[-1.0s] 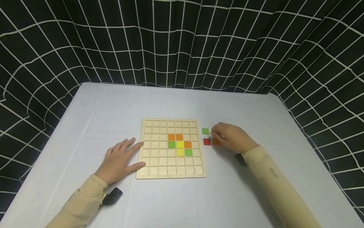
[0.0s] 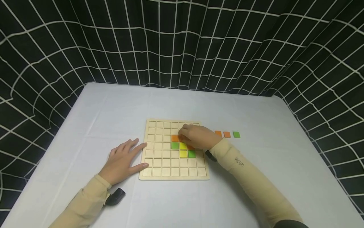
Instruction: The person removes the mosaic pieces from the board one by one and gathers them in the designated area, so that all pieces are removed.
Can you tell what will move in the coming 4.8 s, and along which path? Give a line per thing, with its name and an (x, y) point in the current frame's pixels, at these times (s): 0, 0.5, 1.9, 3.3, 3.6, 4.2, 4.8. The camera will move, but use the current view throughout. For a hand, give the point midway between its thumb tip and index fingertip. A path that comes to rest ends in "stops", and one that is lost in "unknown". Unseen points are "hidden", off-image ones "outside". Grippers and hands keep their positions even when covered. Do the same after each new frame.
orange square tile: (183, 139) (183, 139) (203, 137) (230, 144) stops
right hand: (184, 139) (184, 142) (203, 141) (233, 147) (231, 144) (206, 144) (196, 156)

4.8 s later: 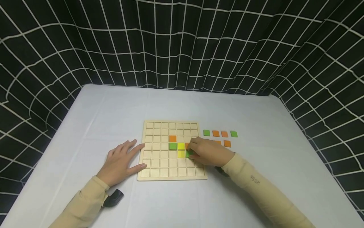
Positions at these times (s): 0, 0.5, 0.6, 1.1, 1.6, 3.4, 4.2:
green square tile: (189, 154) (189, 153) (190, 153) (189, 153) (190, 153) (210, 154) (210, 154)
right hand: (193, 155) (192, 155) (193, 155) (190, 155) (191, 155) (209, 150) (191, 147)

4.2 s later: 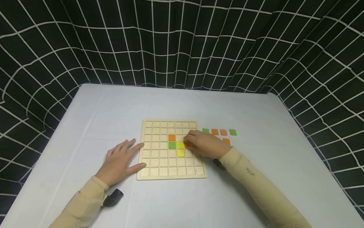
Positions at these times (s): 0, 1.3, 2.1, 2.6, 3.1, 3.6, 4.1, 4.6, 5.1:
orange square tile: (187, 145) (188, 146) (208, 152) (210, 164) (211, 167) stops
right hand: (190, 146) (191, 149) (211, 155) (214, 166) (215, 169) (206, 159) (182, 141) (173, 138) (172, 141)

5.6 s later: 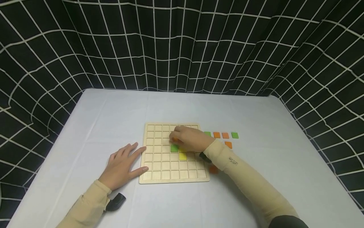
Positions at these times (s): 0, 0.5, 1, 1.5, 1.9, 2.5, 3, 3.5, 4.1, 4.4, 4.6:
orange square tile: (175, 140) (204, 139) (220, 152) (221, 157) (220, 157) hidden hidden hidden hidden hidden hidden
right hand: (176, 142) (205, 143) (223, 155) (224, 160) (224, 160) (211, 151) (191, 149) (185, 149) stops

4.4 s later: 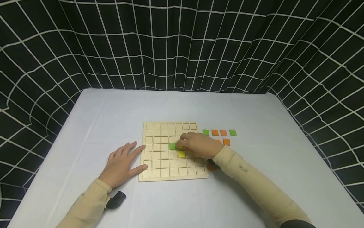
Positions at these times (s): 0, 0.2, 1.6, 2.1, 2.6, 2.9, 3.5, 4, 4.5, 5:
yellow square tile: (181, 147) (181, 146) (232, 140) (234, 141) stops
right hand: (184, 149) (184, 149) (236, 143) (239, 145) (236, 142) (222, 141) (187, 153) (185, 155) (184, 158) (187, 156)

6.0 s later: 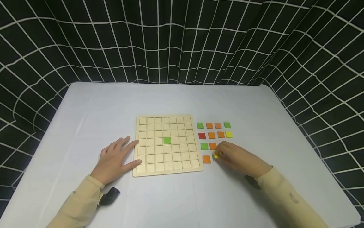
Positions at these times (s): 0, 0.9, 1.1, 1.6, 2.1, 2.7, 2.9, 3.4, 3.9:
green square tile: (167, 141) (167, 141) (167, 141) (167, 141) (166, 141) (166, 143) (166, 141) (185, 138) (215, 141)
right hand: (220, 159) (220, 158) (217, 149) (180, 143) (169, 142) (169, 143) (169, 144) (188, 142) (217, 144)

